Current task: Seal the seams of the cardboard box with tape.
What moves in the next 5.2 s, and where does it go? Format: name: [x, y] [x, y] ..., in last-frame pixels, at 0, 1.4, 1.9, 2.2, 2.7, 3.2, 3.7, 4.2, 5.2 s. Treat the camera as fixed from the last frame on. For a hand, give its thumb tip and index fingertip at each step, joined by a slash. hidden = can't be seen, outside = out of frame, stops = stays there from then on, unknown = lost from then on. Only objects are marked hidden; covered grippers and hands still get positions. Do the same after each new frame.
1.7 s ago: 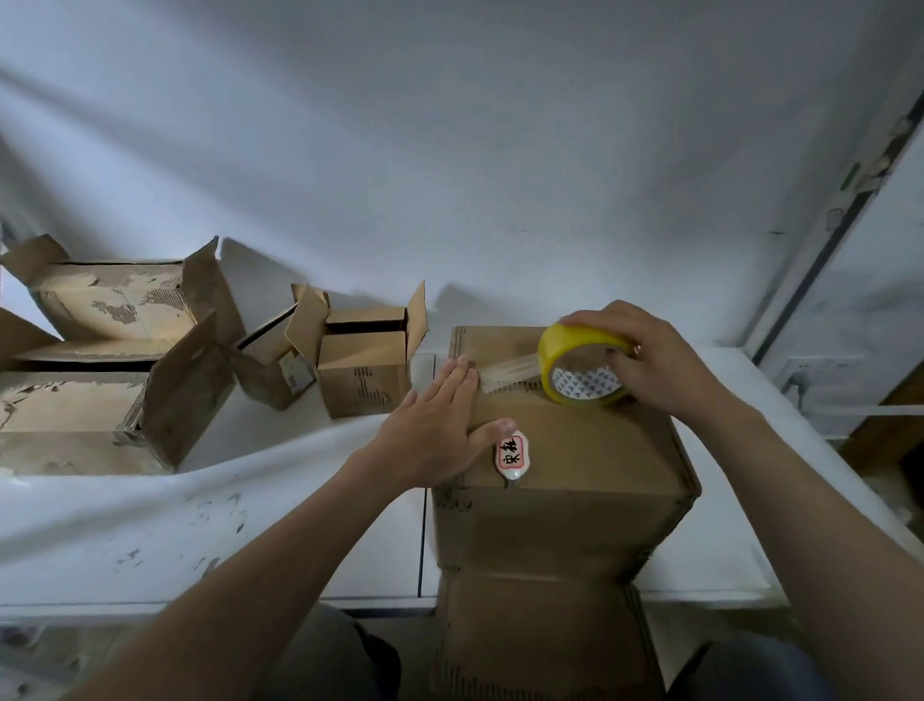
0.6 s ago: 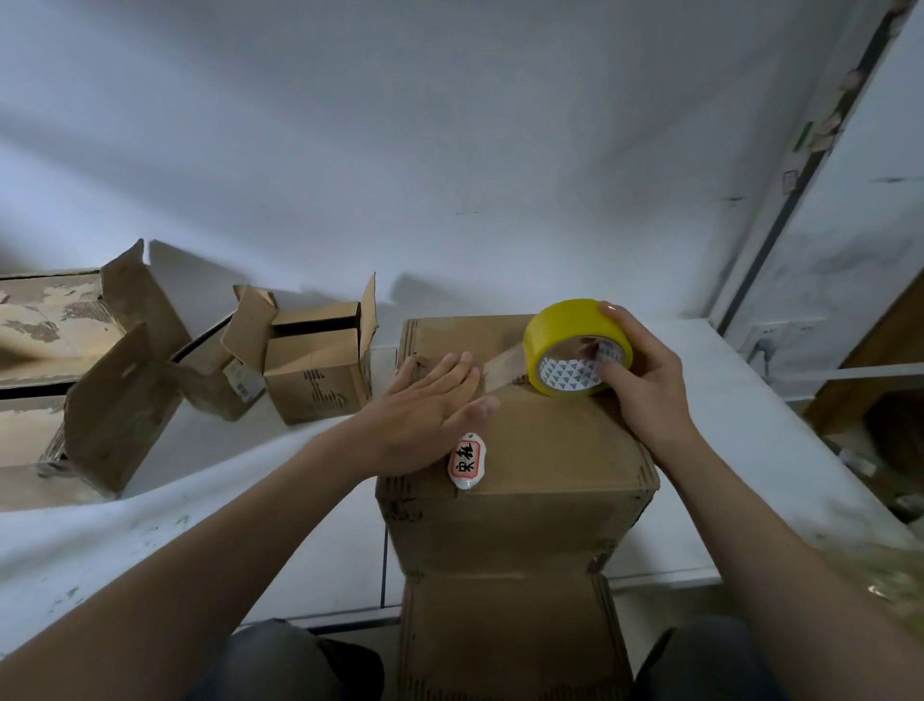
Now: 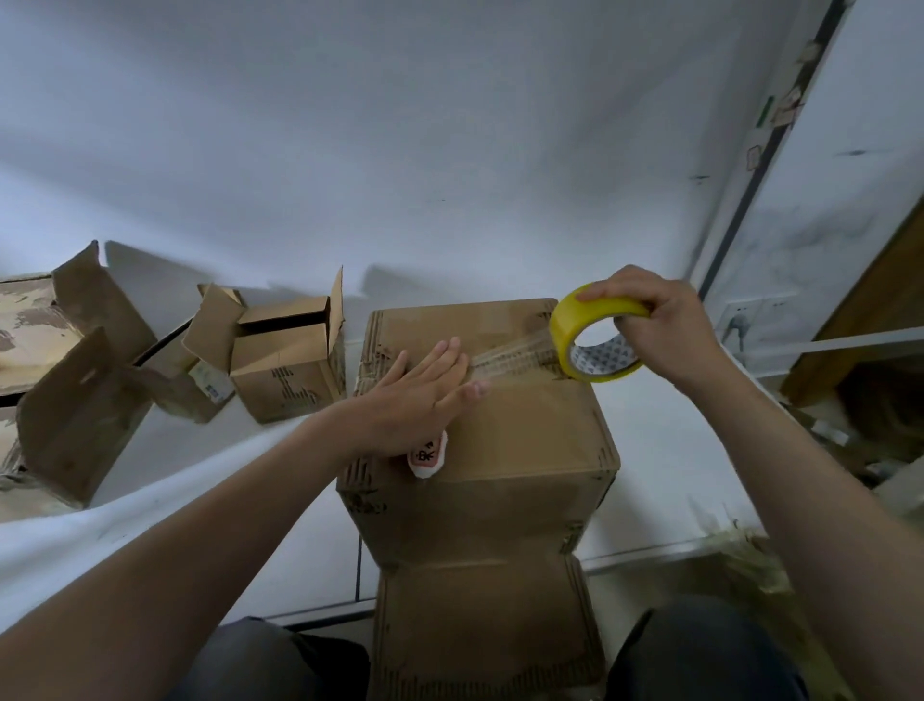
large brown cardboard box: [474, 448] [482, 439] [486, 439] [486, 445] [471, 441] [499, 430] [506, 417] [496, 415] [514, 373]
yellow tape roll: [599, 335] [674, 377] [658, 390] [663, 402] [515, 528] stops
small white oval box cutter: [426, 454] [426, 454] [426, 454] [426, 454] [426, 454] [426, 454] [426, 454] [403, 330] [517, 359]
left hand: [482, 386]/[465, 352] [577, 411]/[511, 338] [624, 420]/[583, 343] [647, 448]/[582, 345] [632, 468]/[601, 358] [528, 504]/[594, 442] [426, 452]/[496, 407] [426, 447]/[465, 422] [435, 391]/[435, 390]
right hand: [626, 329]/[579, 299] [668, 369]/[612, 345] [656, 381]/[594, 361] [649, 402]/[598, 371] [560, 335]/[543, 318] [596, 370]/[614, 369] [578, 397]/[574, 387] [432, 336]/[404, 321] [517, 367]/[517, 371]

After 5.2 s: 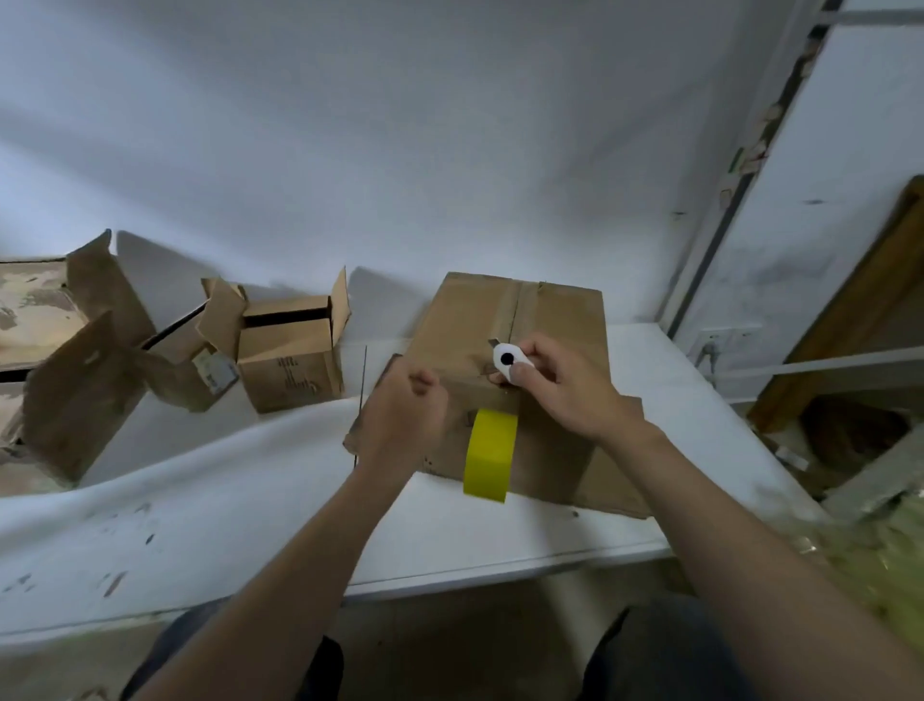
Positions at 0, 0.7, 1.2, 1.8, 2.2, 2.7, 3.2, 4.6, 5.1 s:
yellow tape roll: [491, 455] [488, 477] [481, 469] [477, 465] [472, 469] [470, 469] [394, 488] [369, 463] [455, 520]
small white oval box cutter: [510, 360] [502, 387] [496, 403] [524, 411] [506, 418] [523, 421] [496, 487] [416, 510] [416, 510]
left hand: [433, 385]/[433, 383] [506, 428]/[506, 430] [500, 427]/[506, 430] [506, 422]/[509, 426] [503, 426]/[511, 429] [501, 425]/[507, 430] [434, 434]/[442, 444] [399, 417]/[413, 416] [449, 437]/[462, 421]
right hand: [510, 365]/[510, 369] [504, 389]/[503, 383] [500, 411]/[503, 398] [531, 421]/[530, 407] [508, 421]/[499, 415] [517, 426]/[529, 425] [489, 488]/[503, 486] [500, 422]/[513, 345] [443, 492]/[484, 407]

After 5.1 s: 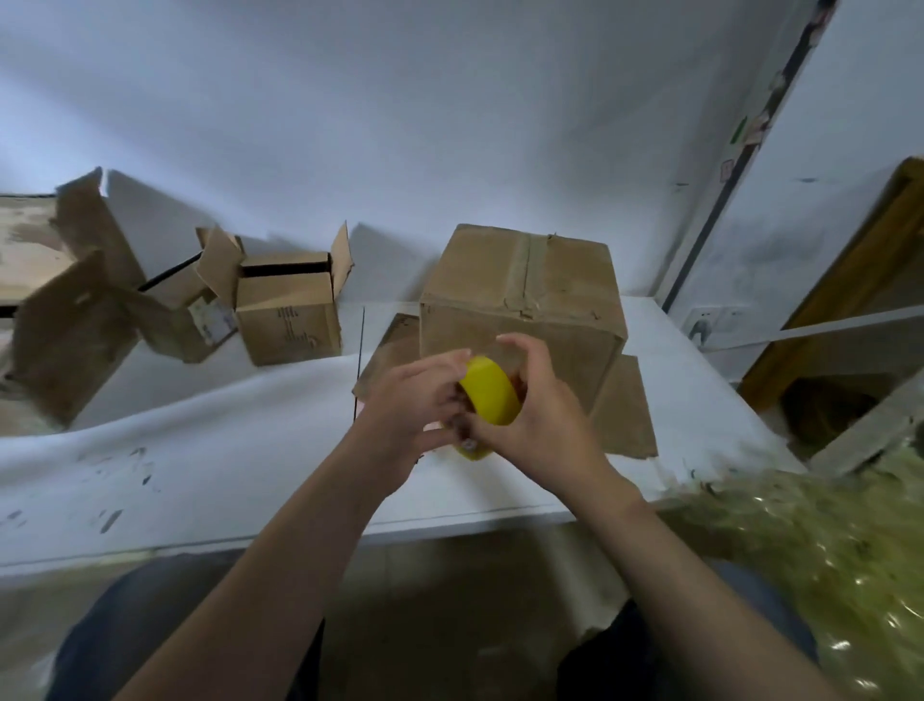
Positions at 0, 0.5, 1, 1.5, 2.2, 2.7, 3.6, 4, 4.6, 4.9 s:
yellow tape roll: [485, 405] [526, 392] [616, 360] [691, 354] [665, 343] [645, 334] [643, 332] [646, 333] [640, 331] [637, 329]
left hand: [460, 369]/[472, 357] [475, 349]/[480, 351] [440, 288]/[447, 287] [434, 291]/[436, 289] [404, 279]/[402, 280] [414, 281]/[425, 292] [414, 279]/[394, 259] [646, 349]/[616, 300] [523, 280]/[501, 247] [457, 245]/[446, 242]
right hand: [454, 421]/[496, 340] [514, 420]/[502, 373] [588, 390]/[579, 357] [676, 386]/[662, 359] [647, 369]/[644, 346] [625, 354]/[623, 336] [611, 353]/[638, 301] [614, 358]/[639, 296] [617, 359]/[631, 298] [609, 352]/[620, 309]

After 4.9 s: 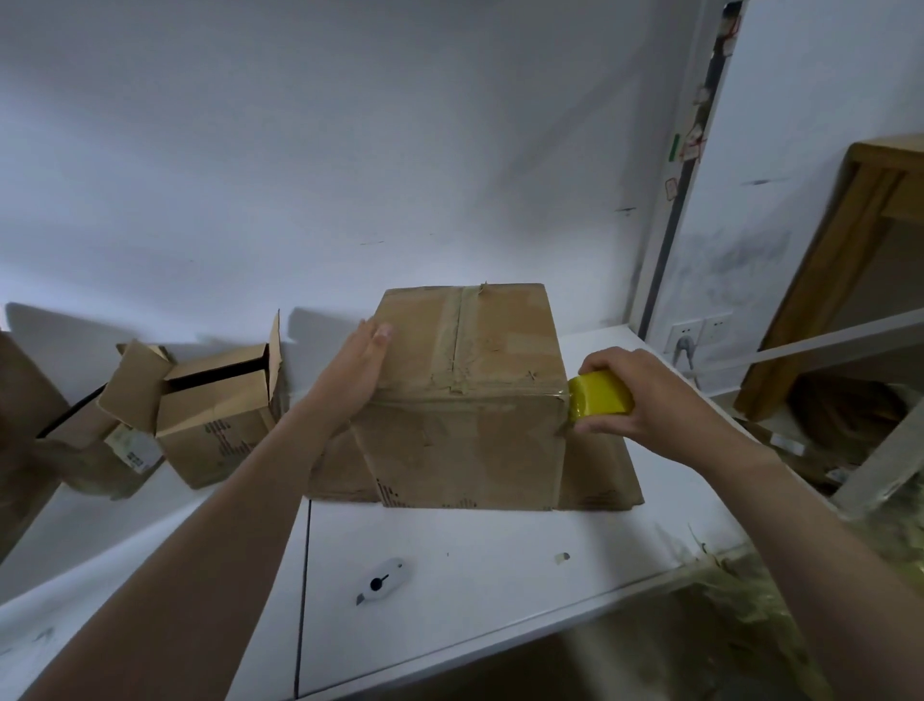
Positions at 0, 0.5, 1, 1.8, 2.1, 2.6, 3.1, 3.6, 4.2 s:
large brown cardboard box: [465, 397] [465, 397] [465, 397] [463, 386] [478, 378] [478, 401] [454, 431] [451, 432] [458, 427]
yellow tape roll: [601, 396] [628, 400] [628, 400] [614, 404] [633, 402] [605, 444] [511, 479] [536, 480] [523, 521]
left hand: [387, 327]/[380, 320] [475, 394]/[442, 328] [415, 369]/[399, 335] [550, 401]/[548, 360] [586, 394]/[577, 374] [526, 403]/[523, 415] [443, 406]/[447, 420] [444, 412]/[470, 393] [469, 456]/[457, 422]
right hand: [573, 429]/[578, 371] [468, 363]/[467, 340] [475, 405]/[480, 339] [595, 388]/[613, 360] [608, 413]/[626, 365] [581, 464]/[586, 395] [491, 508]/[482, 419] [522, 515]/[509, 442] [509, 567]/[488, 480]

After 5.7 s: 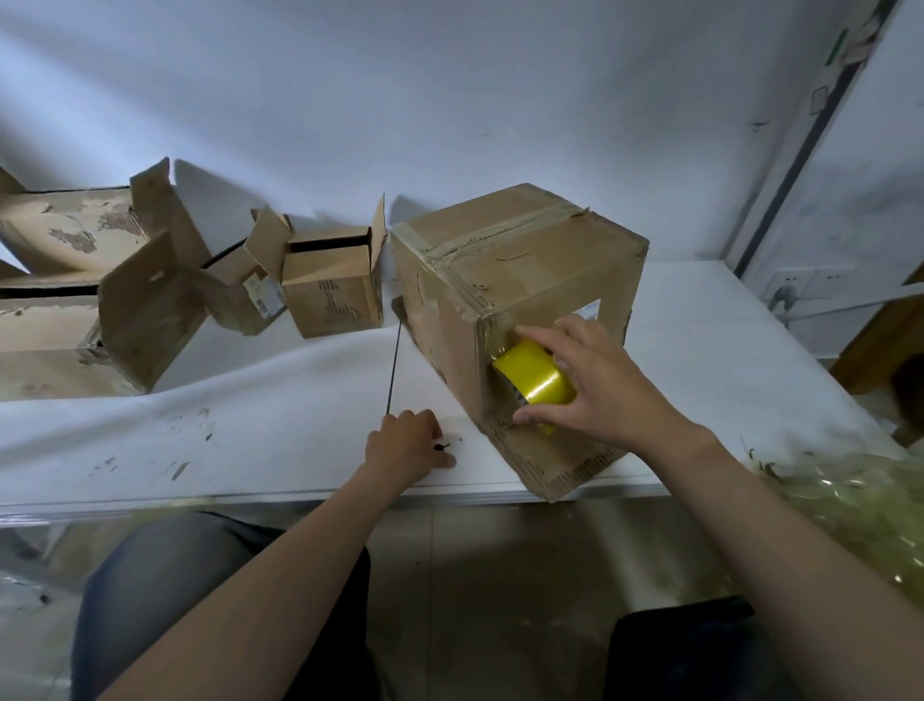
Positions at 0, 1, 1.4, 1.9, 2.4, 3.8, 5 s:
large brown cardboard box: [517, 311] [508, 303] [507, 323] stops
yellow tape roll: [531, 379] [536, 391] [536, 391] [400, 401] [416, 402] [417, 398] [394, 415]
small white oval box cutter: [442, 445] [598, 250] [575, 289] [383, 338] [336, 333] [364, 335] [442, 267]
left hand: [453, 459]/[432, 435] [507, 341]/[481, 312] [442, 335]/[422, 293] [387, 358]/[380, 362] [400, 346]/[404, 351] [402, 351]/[397, 348] [389, 364]/[382, 357]
right hand: [515, 416]/[516, 329] [595, 256]/[598, 269] [574, 291]/[571, 296] [417, 342]/[425, 335] [383, 335]/[391, 339] [419, 339]/[425, 340] [470, 253]/[491, 230]

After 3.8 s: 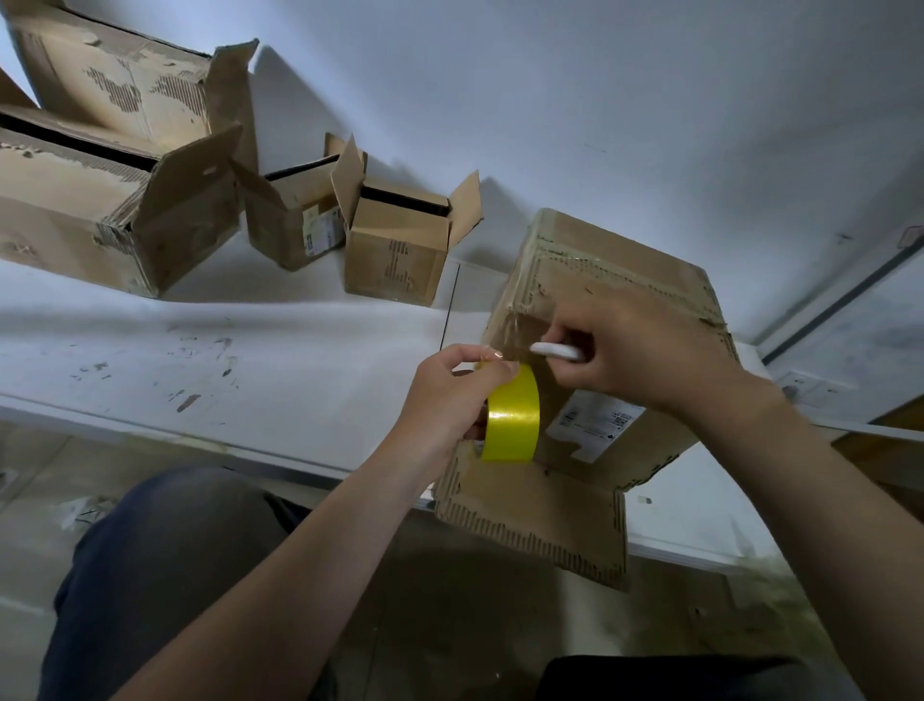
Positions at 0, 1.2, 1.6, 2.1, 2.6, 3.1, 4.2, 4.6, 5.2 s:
large brown cardboard box: [603, 354] [606, 359] [611, 357] [613, 355] [589, 362] [551, 396] [607, 383] [674, 409] [674, 409]
yellow tape roll: [510, 412] [477, 421] [479, 413] [486, 411] [586, 424] [477, 437] [491, 361] [561, 415] [599, 418]
small white oval box cutter: [557, 351] [609, 290] [612, 285] [618, 278] [625, 268] stops
left hand: [515, 360]/[501, 352] [489, 366]/[478, 355] [488, 357]/[477, 346] [494, 366]/[480, 344] [602, 422]/[582, 369] [481, 411]/[452, 353] [489, 322]/[489, 264] [543, 336]/[564, 325] [555, 339]/[567, 300]
right hand: [552, 356]/[559, 360] [610, 279]/[628, 259] [504, 320]/[515, 281] [530, 305]/[537, 285] [694, 363]/[681, 375] [640, 328]/[627, 306] [604, 354]/[637, 313] [543, 395]/[601, 325] [550, 408]/[656, 335]

